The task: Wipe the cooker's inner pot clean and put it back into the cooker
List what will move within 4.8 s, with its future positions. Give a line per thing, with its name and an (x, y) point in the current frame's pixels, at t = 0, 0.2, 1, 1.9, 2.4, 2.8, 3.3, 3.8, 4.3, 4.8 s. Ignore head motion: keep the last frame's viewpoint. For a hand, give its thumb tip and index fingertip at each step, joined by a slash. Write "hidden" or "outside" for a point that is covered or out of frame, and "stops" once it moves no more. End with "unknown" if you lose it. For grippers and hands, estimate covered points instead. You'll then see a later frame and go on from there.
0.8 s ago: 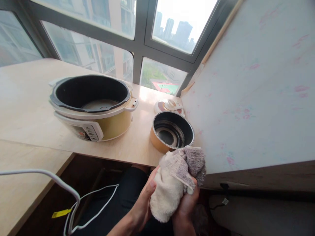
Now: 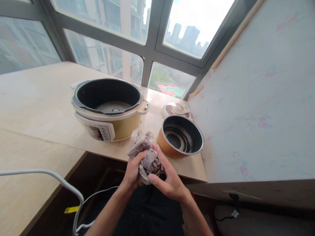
beige and brown cloth: (146, 157) (143, 149) (152, 137) (149, 140) (147, 142) (147, 142) (148, 143) (149, 138) (164, 161) (165, 159)
left hand: (147, 150)/(147, 148) (145, 145)/(143, 141) (153, 138)/(154, 132) (149, 141)/(152, 136) (148, 145)/(150, 139) (148, 145)/(149, 140) (149, 146)/(151, 139) (150, 136)/(150, 133) (170, 161)/(165, 156) (177, 160)/(165, 155)
right hand: (150, 178)/(155, 148) (184, 159)/(193, 142) (193, 149)/(195, 148) (189, 135)/(189, 133) (195, 133)/(198, 131) unknown

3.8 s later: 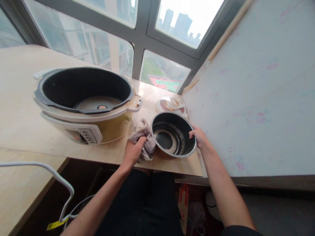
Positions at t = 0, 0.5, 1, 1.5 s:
beige and brown cloth: (143, 138) (160, 163) (162, 160) (151, 138)
left hand: (144, 136)/(144, 132) (168, 163)/(162, 156) (174, 161)/(161, 155) (156, 142)/(151, 133)

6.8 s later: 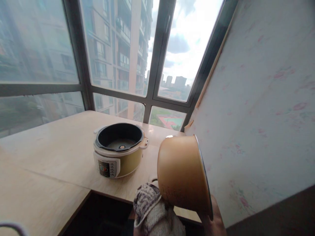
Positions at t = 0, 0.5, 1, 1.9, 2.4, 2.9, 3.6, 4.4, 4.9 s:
gold inner pot with black interior: hidden (185, 176) (189, 182) (197, 198) (195, 195) (195, 191) (200, 196) (183, 186) (182, 183)
beige and brown cloth: hidden hidden (149, 207) (150, 181) (151, 182) (153, 168) (169, 156) (154, 160) (152, 161)

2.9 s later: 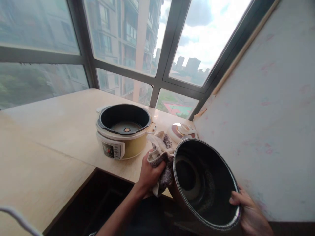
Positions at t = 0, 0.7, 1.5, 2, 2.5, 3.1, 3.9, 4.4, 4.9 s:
gold inner pot with black interior: (204, 185) (207, 189) (189, 177) (188, 174) (187, 170) (186, 170) (185, 167) stops
beige and brown cloth: (160, 157) (179, 146) (161, 148) (159, 148) (157, 150) (154, 157) (153, 161) stops
left hand: (164, 159)/(164, 156) (181, 148)/(182, 151) (163, 148)/(163, 149) (161, 149)/(162, 147) (160, 151)/(160, 149) (156, 155)/(157, 153) (153, 158)/(154, 156) stops
right hand: (229, 197)/(225, 184) (233, 191)/(222, 171) (206, 168)/(197, 156) (202, 164)/(193, 152) (199, 159)/(192, 151) (197, 150)/(194, 145) (195, 180)/(201, 171) (197, 178)/(199, 168) (198, 171)/(198, 165)

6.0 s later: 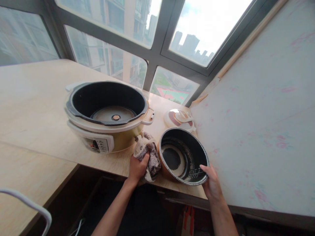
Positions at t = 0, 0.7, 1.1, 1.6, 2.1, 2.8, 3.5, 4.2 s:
right hand: (200, 163)/(198, 153) (200, 163)/(198, 154) (200, 163)/(198, 154) (200, 163)/(198, 155) (200, 165)/(198, 158) (199, 154)/(195, 147) (207, 147)/(198, 147) (195, 164)/(198, 154)

